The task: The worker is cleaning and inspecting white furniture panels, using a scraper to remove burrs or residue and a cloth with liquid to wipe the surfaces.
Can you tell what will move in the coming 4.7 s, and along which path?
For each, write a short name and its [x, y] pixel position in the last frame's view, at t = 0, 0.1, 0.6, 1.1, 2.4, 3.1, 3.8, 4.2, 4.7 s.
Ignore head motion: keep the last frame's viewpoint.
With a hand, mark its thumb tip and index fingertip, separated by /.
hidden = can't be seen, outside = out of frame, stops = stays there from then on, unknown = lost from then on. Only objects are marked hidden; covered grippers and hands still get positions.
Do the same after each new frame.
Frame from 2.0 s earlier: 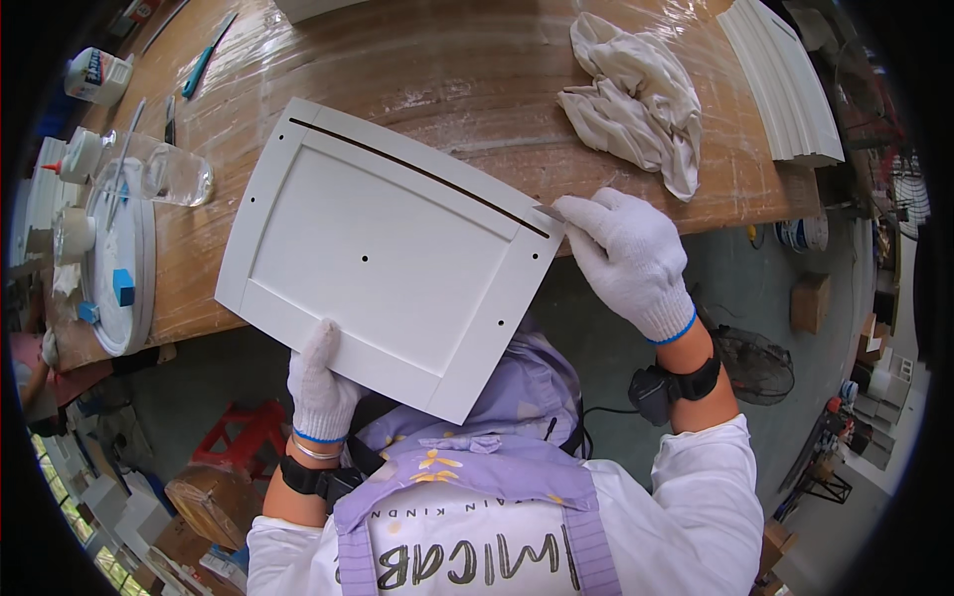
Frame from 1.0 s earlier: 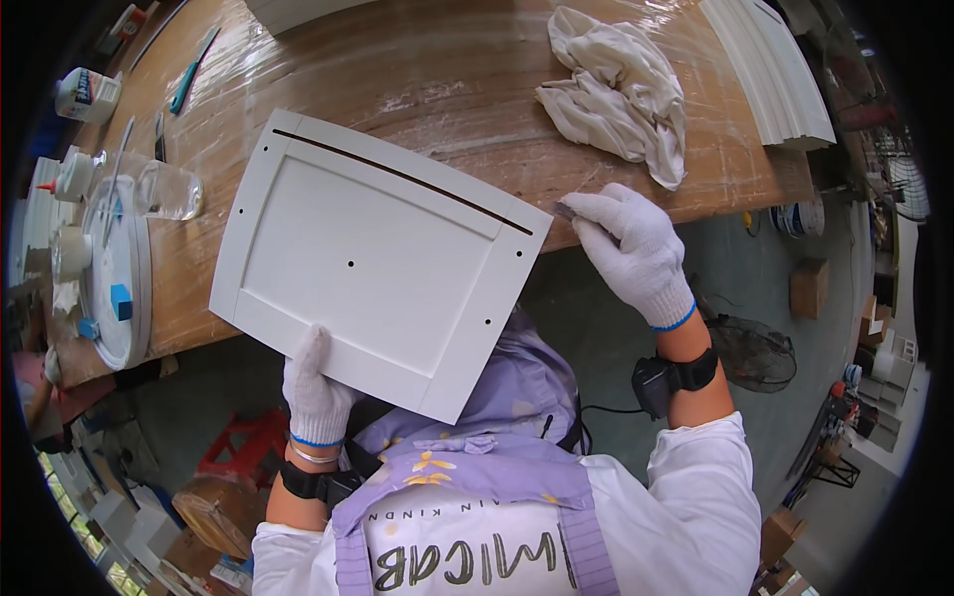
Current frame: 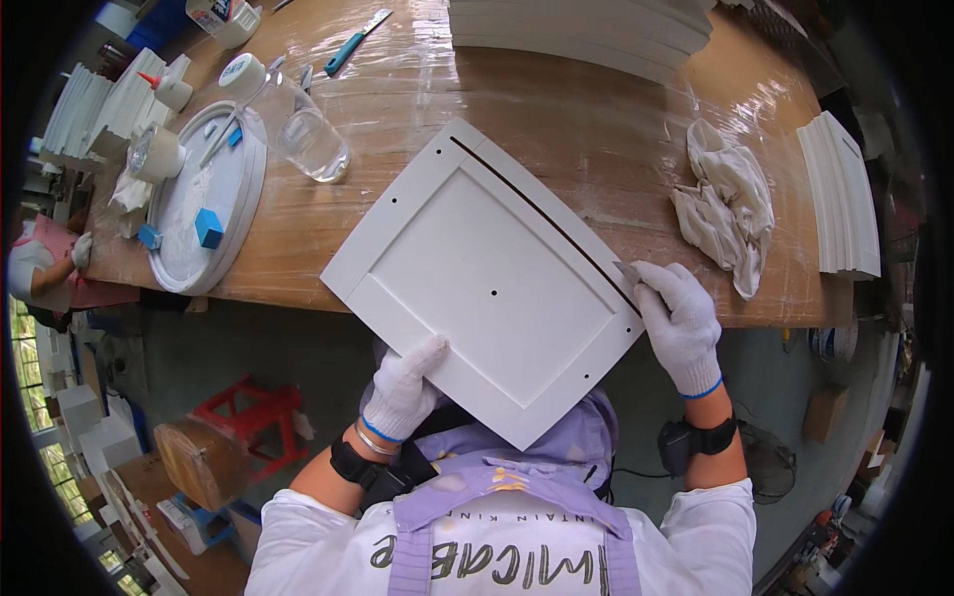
white panel with groove: [490, 289] [495, 289] [505, 289] [509, 291] [507, 290] [498, 276] [814, 278] [859, 200] [848, 187]
small metal scraper blade: [626, 271] [629, 261] [552, 127] [508, 151] [447, 144] [550, 123] stops
left hand: [437, 339]/[440, 311] [439, 340]/[443, 312] [452, 341]/[456, 313] [454, 344]/[461, 317] [458, 343]/[465, 320] [447, 320]/[454, 297] [582, 308]/[588, 251] [458, 257]/[458, 223] [462, 257]/[464, 230]
right hand: [643, 288]/[639, 269] [638, 278]/[634, 259] [569, 144]/[567, 132] [520, 165]/[515, 153] [475, 136]/[479, 125] [593, 331]/[622, 270] [810, 380]/[802, 364] [873, 248]/[867, 251] [855, 240]/[862, 247]

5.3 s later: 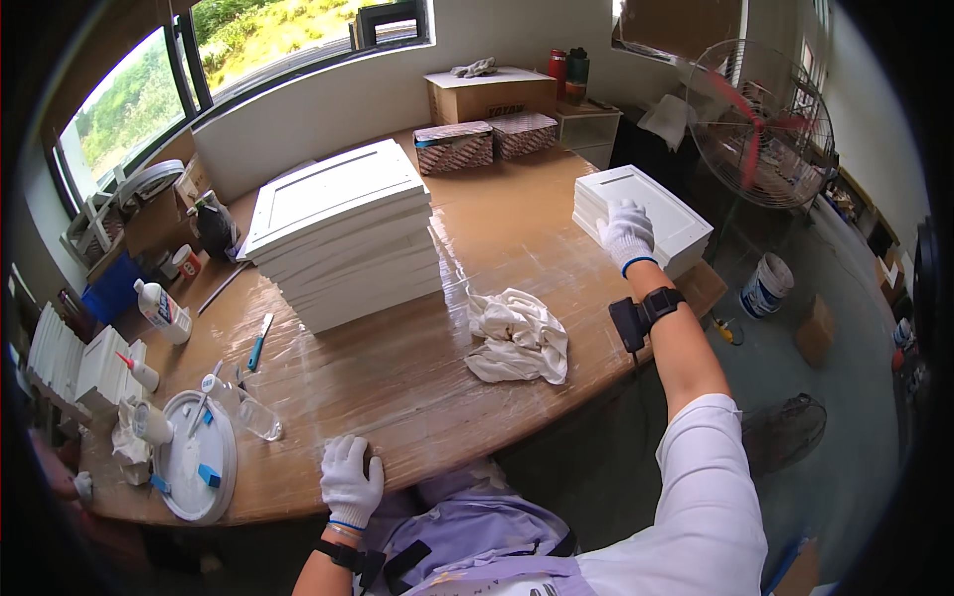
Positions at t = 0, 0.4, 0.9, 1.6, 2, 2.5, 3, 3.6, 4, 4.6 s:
white panel with groove: [331, 191] [339, 190] [406, 354] [432, 455] [435, 453] [434, 447] [427, 445] [433, 447] [444, 438] [408, 432]
crumpled white cloth: [517, 337] [517, 337] [517, 337] [500, 339] [524, 324] [390, 490] [496, 340] [512, 349] stops
left hand: [375, 461]/[365, 448] [387, 459]/[374, 445] [358, 456]/[298, 436] [366, 503]/[388, 500] [346, 500]/[376, 488] [342, 504]/[373, 485] [336, 501]/[384, 487] [361, 500]/[385, 493] [384, 475]/[404, 471] [382, 491]/[401, 483]
right hand: [601, 222]/[617, 208] [364, 217]/[344, 195] [465, 371]/[423, 355] [504, 328]/[508, 282] [543, 288]/[535, 283] [374, 528]/[348, 501] [524, 321]/[517, 303] [386, 350]/[395, 337] [423, 326]/[428, 313] [446, 373]/[442, 353]

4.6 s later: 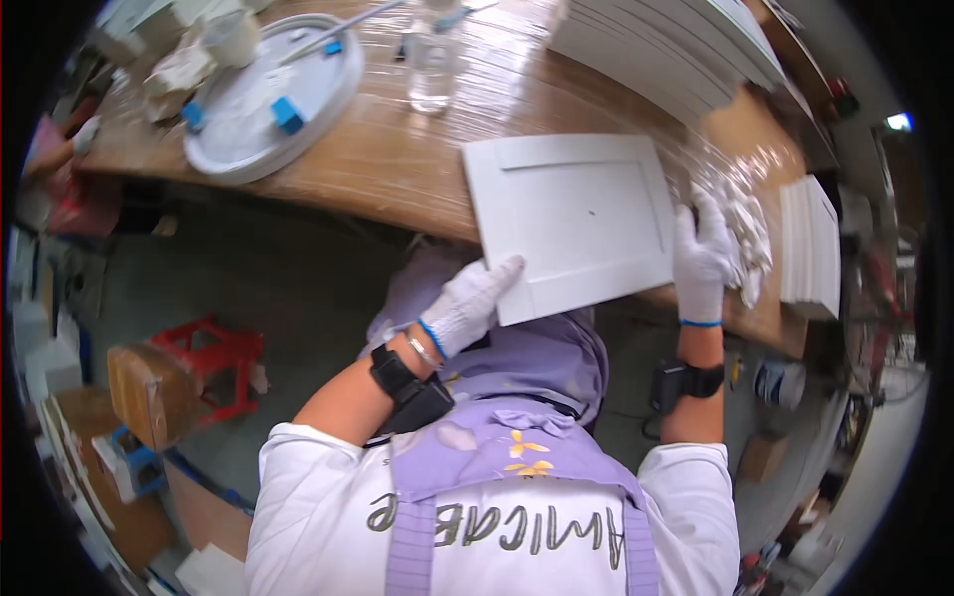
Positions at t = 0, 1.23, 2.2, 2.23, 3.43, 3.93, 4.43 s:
white panel with groove: [583, 218] [591, 223] [593, 226] [594, 225] [600, 227] [592, 218] [585, 218]
small metal scraper blade: hidden [641, 271] [637, 278] [656, 276] [538, 306] hidden hidden
left hand: [516, 256]/[530, 259] [512, 255]/[521, 252] [511, 249]/[530, 249] [511, 249]/[530, 249] [519, 246]/[546, 254] [545, 262]/[559, 265] [524, 282]/[532, 284]
right hand: [685, 209]/[693, 190] [628, 302]/[641, 268] [650, 301]/[661, 270] [650, 302]/[661, 270] [572, 330]/[570, 289] [624, 270]/[629, 239] [582, 296]/[574, 265]

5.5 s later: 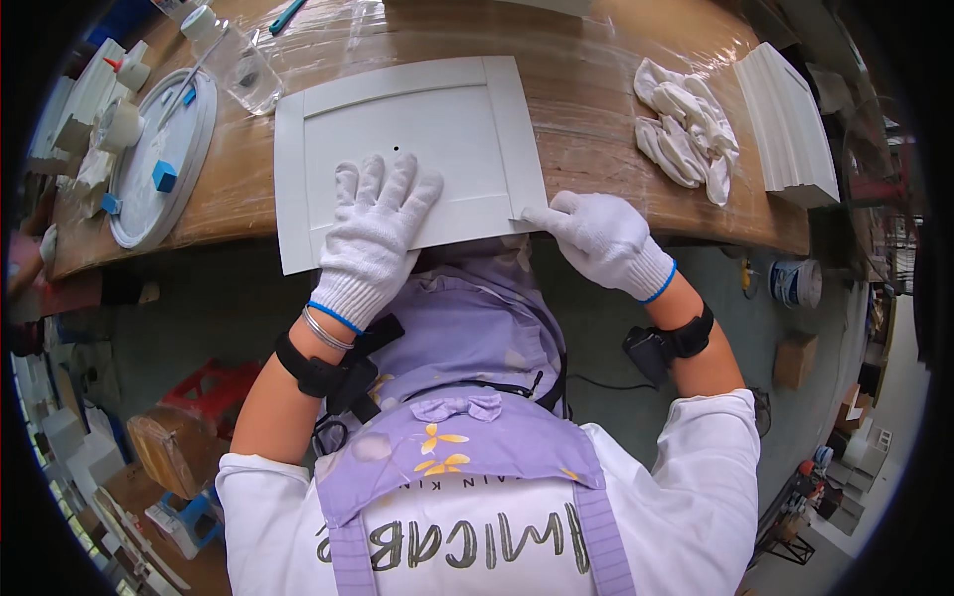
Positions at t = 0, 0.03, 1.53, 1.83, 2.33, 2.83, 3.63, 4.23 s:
white panel with groove: [400, 150] [400, 151] [402, 153] [400, 151] [407, 151] [408, 151] [410, 196] [416, 197]
small metal scraper blade: [522, 221] [523, 227] [523, 194] [570, 203] [553, 208] [584, 187] [539, 116] [549, 120]
left hand: [413, 240]/[432, 176] [408, 236]/[432, 176] [399, 232]/[437, 182] [394, 227]/[433, 180] [401, 230]/[439, 181] [407, 228]/[440, 183] [406, 278]/[436, 253] [413, 282]/[445, 253]
right hand: [566, 229]/[530, 209] [568, 232]/[531, 214] [568, 208]/[532, 187] [583, 232]/[560, 207] [558, 235]/[563, 208] [593, 205]/[596, 184] [563, 128]/[552, 113] [568, 133]/[558, 112]

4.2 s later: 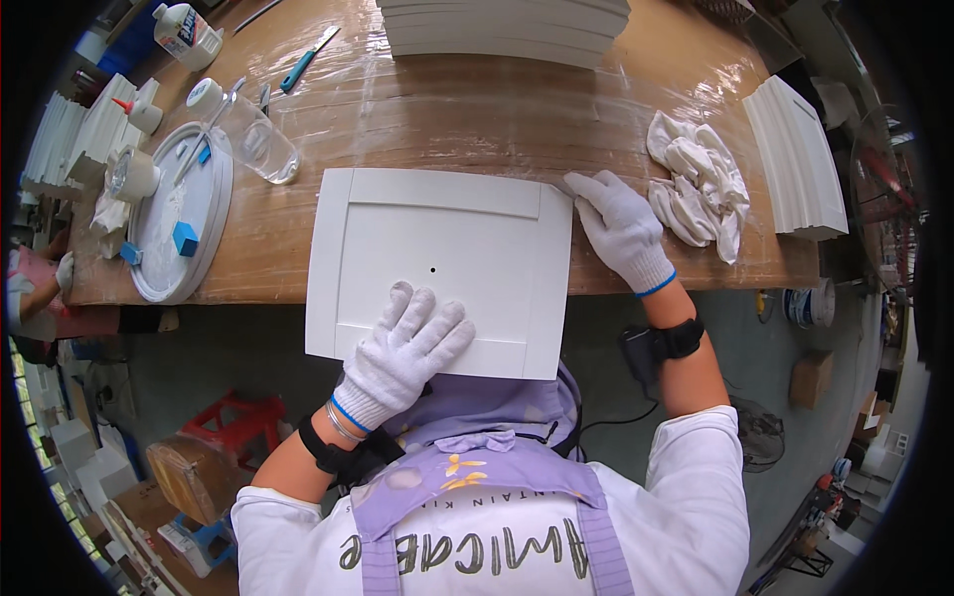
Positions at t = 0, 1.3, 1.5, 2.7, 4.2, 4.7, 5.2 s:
white panel with groove: [435, 271] [433, 272] [433, 272] [432, 270] [444, 262] [463, 296] [467, 299]
small metal scraper blade: [563, 188] [546, 189] [550, 186] [550, 204] [526, 126] [348, 264] [366, 235]
right hand: [582, 201]/[572, 180] [586, 216]/[560, 190] [588, 208]/[561, 178] [589, 221]/[556, 194] [538, 137]/[530, 134] [373, 264]/[363, 256] [389, 257]/[358, 231]

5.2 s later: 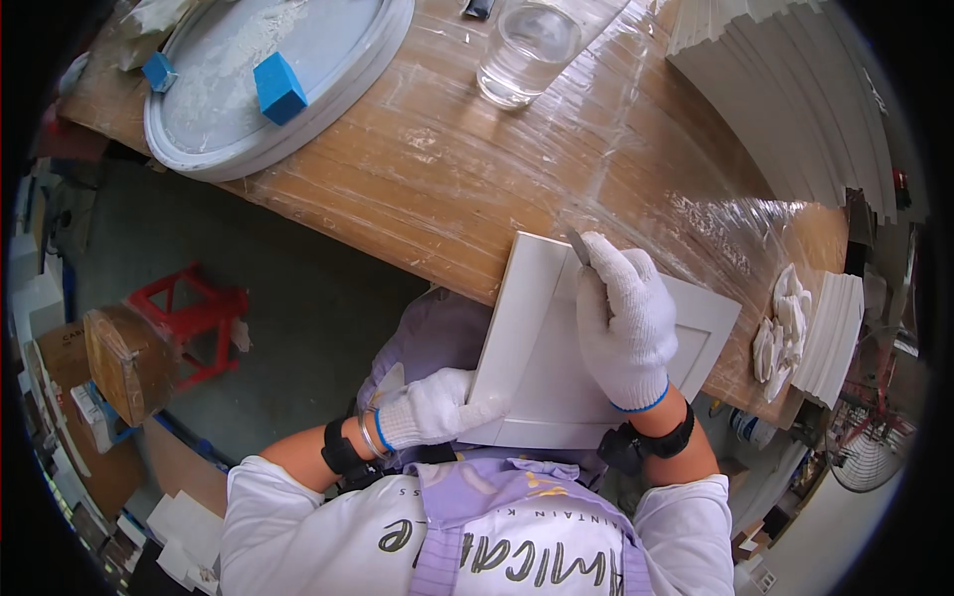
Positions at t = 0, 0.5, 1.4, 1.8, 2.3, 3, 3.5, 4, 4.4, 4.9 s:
white panel with groove: [604, 346] [626, 345] [627, 343] [621, 336] [620, 318] [626, 337] [626, 338] [620, 328] [629, 339] [626, 333]
small metal scraper blade: [577, 246] [580, 246] [554, 242] [542, 241] [560, 180] [478, 359] [516, 326] [558, 289] [486, 371] [529, 361]
left hand: [507, 406]/[508, 398] [535, 402]/[538, 395] [539, 399]/[540, 390] [534, 395]/[541, 385] [435, 312]/[527, 323] [392, 310]/[524, 317] [393, 310]/[525, 317] [391, 309]/[528, 317] [391, 315]/[532, 321] [475, 315]/[535, 320]
right hand: [585, 285]/[579, 241] [577, 306]/[588, 234] [541, 328]/[502, 278] [582, 293]/[550, 238] [582, 229]/[564, 183] [527, 393]/[488, 362] [522, 412]/[483, 388] [591, 318]/[572, 287] [540, 379]/[512, 361] [569, 398]/[539, 366]

